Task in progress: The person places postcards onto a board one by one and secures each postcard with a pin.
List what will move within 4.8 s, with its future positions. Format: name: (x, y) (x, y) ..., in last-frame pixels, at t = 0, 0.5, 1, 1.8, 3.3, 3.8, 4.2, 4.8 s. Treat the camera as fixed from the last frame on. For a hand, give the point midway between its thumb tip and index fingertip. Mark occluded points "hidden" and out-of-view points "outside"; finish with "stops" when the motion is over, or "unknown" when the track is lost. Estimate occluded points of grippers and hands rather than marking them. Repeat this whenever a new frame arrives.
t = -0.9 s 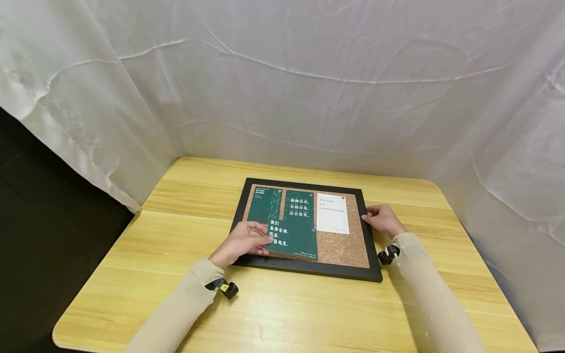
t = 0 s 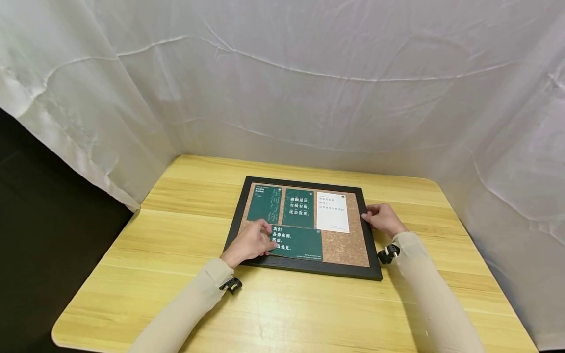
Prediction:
right hand: (365, 212) (365, 212) (365, 211) (366, 211) (366, 210) (371, 209) (378, 218) (387, 247)

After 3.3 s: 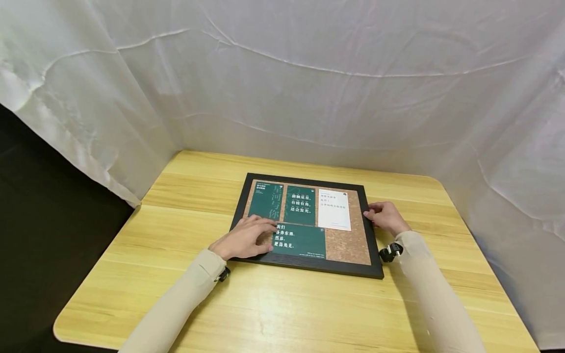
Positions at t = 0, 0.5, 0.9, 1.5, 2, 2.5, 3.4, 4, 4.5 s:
small metal pin: hidden hidden (380, 263) (380, 263) (380, 263) (382, 262) (386, 256) (387, 250) (387, 247)
right hand: (368, 209) (373, 207) (380, 217) (389, 246) (387, 262) (381, 265) (387, 259) (390, 251) (391, 248)

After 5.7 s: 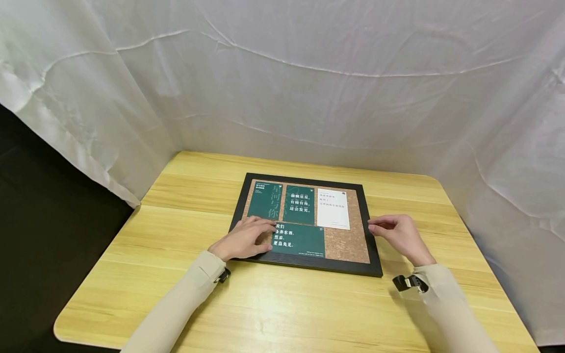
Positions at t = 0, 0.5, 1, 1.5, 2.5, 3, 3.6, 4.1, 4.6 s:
small metal pin: (369, 225) (356, 218) (341, 217) (330, 219) (321, 228) (320, 229) (320, 229) hidden hidden
right hand: (371, 225) (358, 219) (344, 218) (331, 220) (323, 228) stops

